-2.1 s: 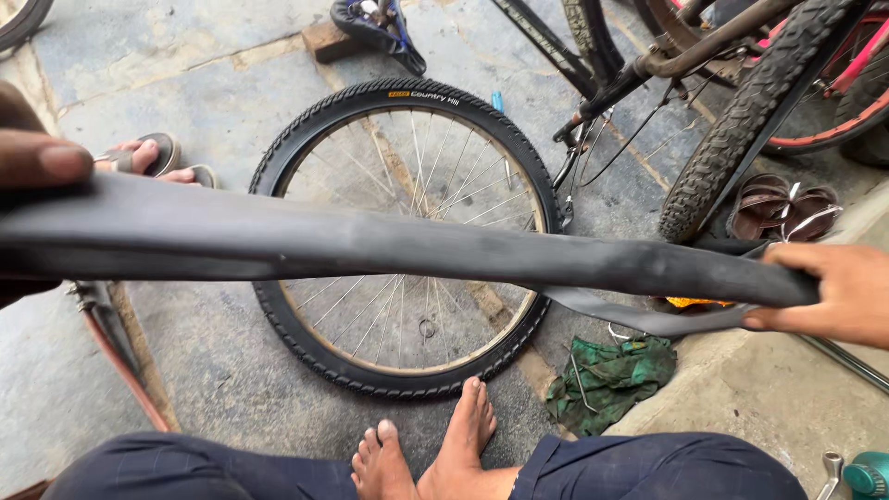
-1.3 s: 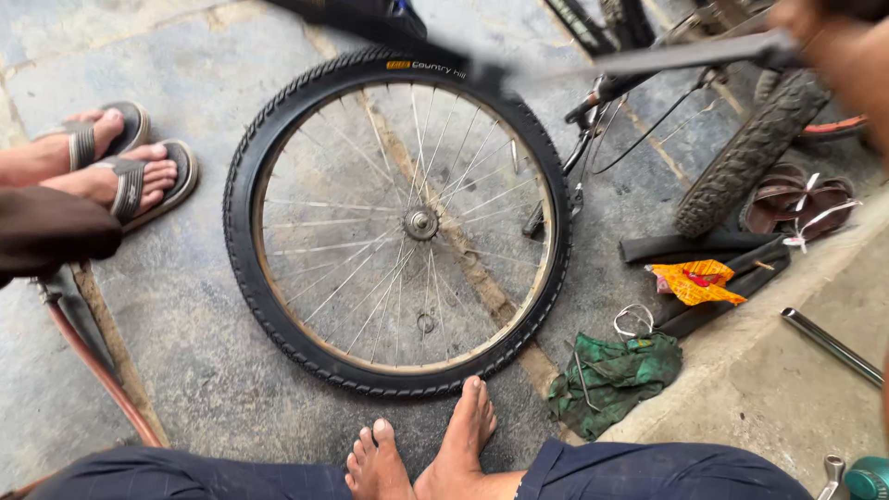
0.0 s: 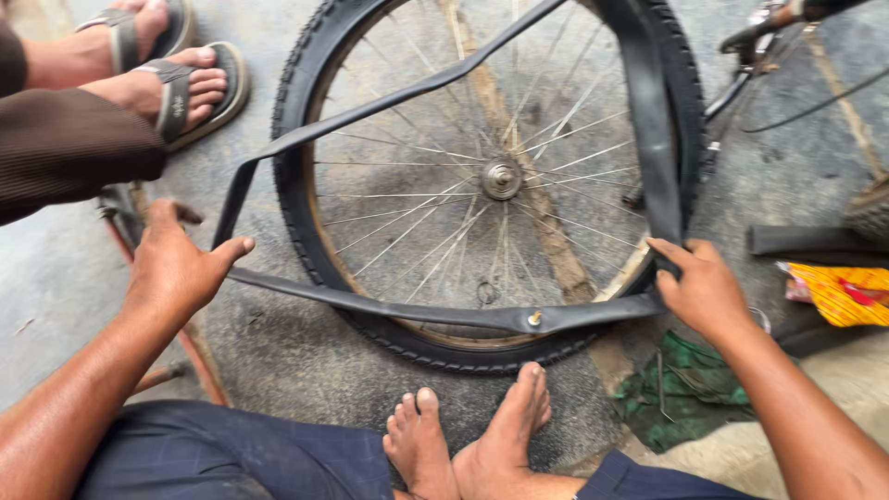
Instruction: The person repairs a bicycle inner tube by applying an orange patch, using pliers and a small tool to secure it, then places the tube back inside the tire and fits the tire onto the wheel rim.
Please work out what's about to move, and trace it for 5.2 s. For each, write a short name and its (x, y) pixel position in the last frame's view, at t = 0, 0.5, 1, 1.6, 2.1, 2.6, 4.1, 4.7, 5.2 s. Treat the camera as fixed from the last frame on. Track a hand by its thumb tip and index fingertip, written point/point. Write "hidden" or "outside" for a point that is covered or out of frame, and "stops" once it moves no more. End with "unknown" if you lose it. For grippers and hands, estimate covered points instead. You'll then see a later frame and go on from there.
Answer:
black rubber inner tube: (469, 64) (599, 17) (536, 77) (530, 25) (523, 50) (541, 87) (549, 90) stops
left hand: (247, 240)/(191, 217) (170, 150)/(177, 130) outside (267, 122)/(267, 108) (312, 185)/(308, 159) (473, 341)/(475, 331) (459, 355)/(461, 351) (466, 380)/(463, 354) (474, 381)/(465, 353)
right hand: (664, 271)/(655, 238) (618, 290)/(632, 253) (526, 358)/(540, 307) (625, 281)/(621, 256) (618, 282)/(631, 233) (563, 329)/(558, 313) (553, 352)/(553, 345) (505, 382)/(507, 353) (505, 377)/(492, 352)

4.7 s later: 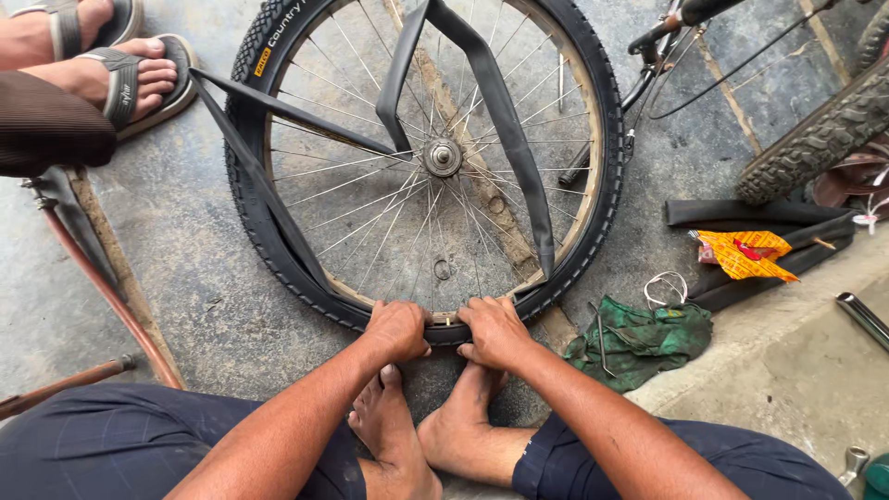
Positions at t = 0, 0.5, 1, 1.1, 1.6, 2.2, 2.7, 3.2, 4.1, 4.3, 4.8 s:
black rubber inner tube: (489, 78) (491, 73) (481, 67) (483, 67) (488, 71) (490, 91) (453, 182) (518, 150) (474, 73) (476, 63) (470, 65)
spoked bicycle wheel with black tire: (442, 157) (447, 158) (438, 158) (438, 155) (441, 155) (436, 161) (406, 185) (444, 151) (432, 155) stops
left hand: (426, 353)/(423, 330) (433, 355)/(425, 329) (444, 349)/(438, 330) (441, 346)/(438, 330) (437, 344)/(432, 326) (427, 344)/(428, 327) (459, 335)/(465, 347) (479, 356)/(480, 346) (423, 334)/(417, 302) stops
right hand: (463, 352)/(463, 325) (462, 348)/(449, 325) (456, 341)/(456, 333) (456, 343)/(458, 336) (454, 344)/(454, 323) (453, 340)/(459, 301) (825, 456)/(826, 453) outside (433, 307)/(436, 300) (434, 312)/(436, 303) (440, 314)/(435, 312)

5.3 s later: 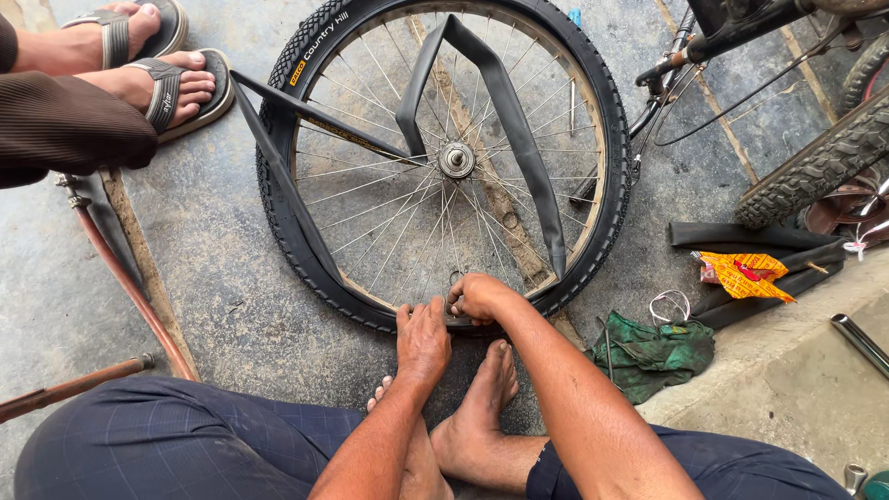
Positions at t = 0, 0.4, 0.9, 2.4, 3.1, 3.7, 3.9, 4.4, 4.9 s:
black rubber inner tube: (499, 83) (497, 81) (503, 87) (504, 83) (454, 80) (454, 95) (450, 92) (438, 83) (401, 86)
left hand: (440, 329)/(439, 300) (439, 328)/(440, 300) (440, 324)/(440, 300) (443, 324)/(445, 308) (411, 311)/(410, 294) (366, 318)/(382, 293) (369, 323)/(379, 305) (368, 315)/(366, 319) (304, 226)/(288, 189)
right hand: (453, 311)/(450, 309) (450, 309)/(455, 308) (461, 299)/(463, 298) (473, 316)/(468, 297) (475, 331)/(469, 304) (437, 364)/(449, 322) (433, 358)/(447, 320) (444, 349)/(444, 334) (481, 341)/(490, 326)

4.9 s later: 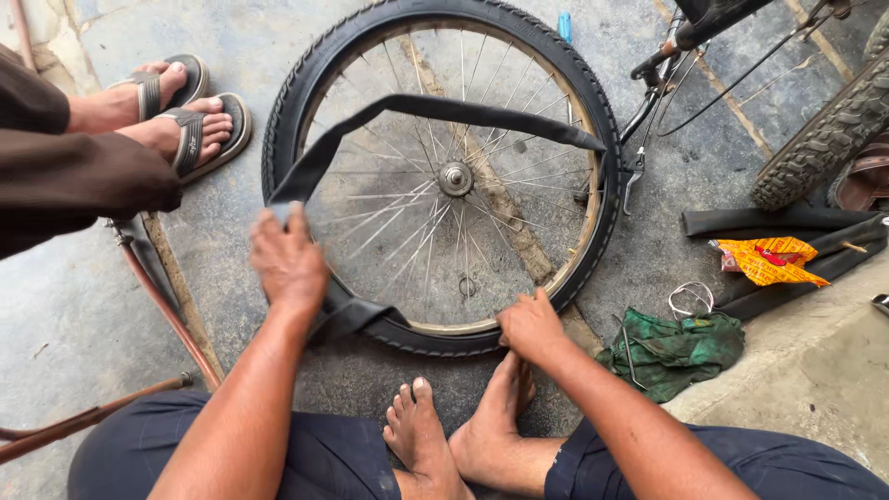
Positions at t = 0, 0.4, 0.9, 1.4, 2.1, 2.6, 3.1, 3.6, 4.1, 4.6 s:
black rubber inner tube: (396, 104) (375, 127) (364, 121) (367, 129) (358, 96) (344, 81) (323, 90) (321, 87) (329, 82) (317, 103)
left hand: (317, 247)/(298, 215) (253, 243)/(246, 234) (205, 209)/(203, 186) (222, 208)/(206, 198) (206, 156)/(198, 144) (396, 313)/(413, 282) (398, 333)/(405, 321) (454, 349)/(448, 335) (475, 342)/(467, 336) (452, 276)/(447, 271)
right hand: (501, 344)/(508, 329) (559, 287)/(564, 287) (572, 255)/(578, 260) (577, 251)/(583, 255) (457, 348)/(458, 302) (466, 352)/(470, 293) (469, 352)/(475, 329) (468, 359)/(476, 336) (526, 337)/(518, 326) (567, 289)/(569, 281)

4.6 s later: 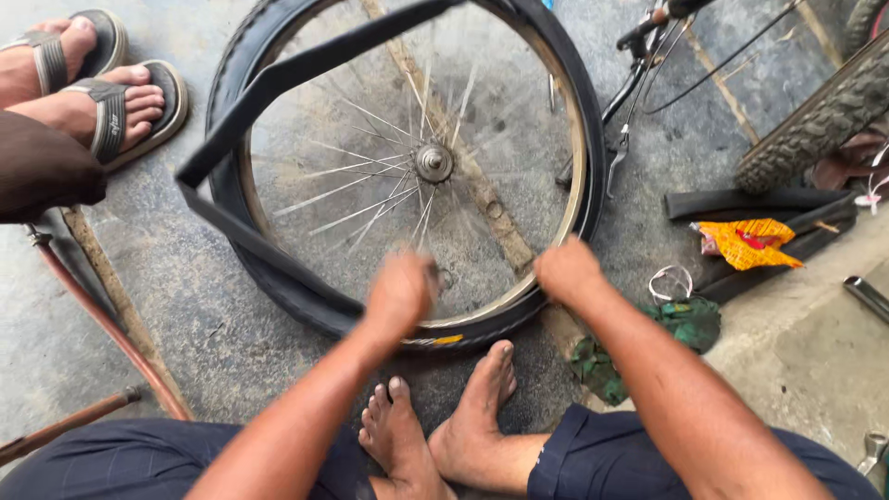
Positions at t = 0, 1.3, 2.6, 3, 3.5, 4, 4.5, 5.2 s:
black rubber inner tube: (271, 81) (242, 122) (251, 45) (253, 37) (260, 30) (265, 30) (288, 10) (284, 13)
left hand: (427, 274)/(422, 268) (373, 339)/(375, 313) (404, 355)/(404, 315) (410, 362)/(408, 333) (442, 353)/(427, 329) (443, 337)/(436, 329) (455, 334)/(448, 328) (458, 328)/(462, 318)
right hand: (546, 283)/(549, 275) (451, 358)/(451, 320) (487, 353)/(478, 308) (485, 345)/(492, 317) (480, 348)/(485, 325) (500, 337)/(493, 317) (510, 331)/(505, 319) (531, 271)/(544, 262)

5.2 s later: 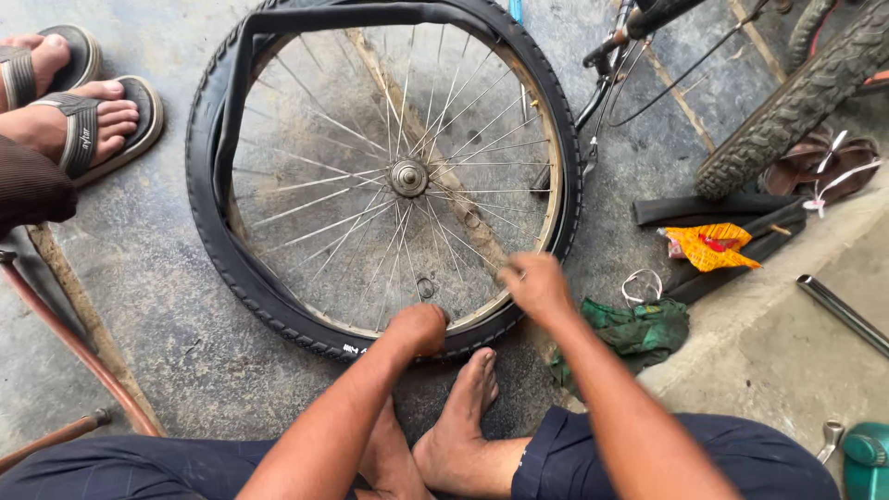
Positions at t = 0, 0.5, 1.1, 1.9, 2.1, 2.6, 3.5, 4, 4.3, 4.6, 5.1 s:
black rubber inner tube: (253, 28) (222, 86) (227, 71) outside outside (284, 30) (219, 151) (228, 158) (235, 146) (233, 139) (237, 166)
spoked bicycle wheel with black tire: (408, 178) (385, 182) (380, 174) (391, 169) (389, 168) (388, 176) (395, 171) (400, 181) (400, 182) (395, 180) (394, 193)
left hand: (436, 338)/(439, 327) (470, 336)/(457, 328) (462, 341)/(455, 326) (327, 342)/(331, 332) (317, 337)/(329, 326) (404, 359)/(398, 342) (335, 329)/(337, 325) (337, 353)/(342, 342) (390, 357)/(382, 346) (426, 343)/(422, 332) (458, 344)/(459, 335)
right hand: (505, 279)/(517, 269) (521, 269)/(525, 270) (532, 250)/(550, 254) (541, 206)/(573, 219) (549, 206)/(556, 218) (565, 219)/(557, 221) (401, 369)/(402, 322) (408, 372)/(419, 346) (430, 361)/(431, 331) (452, 349)/(453, 325) (481, 300)/(482, 285)

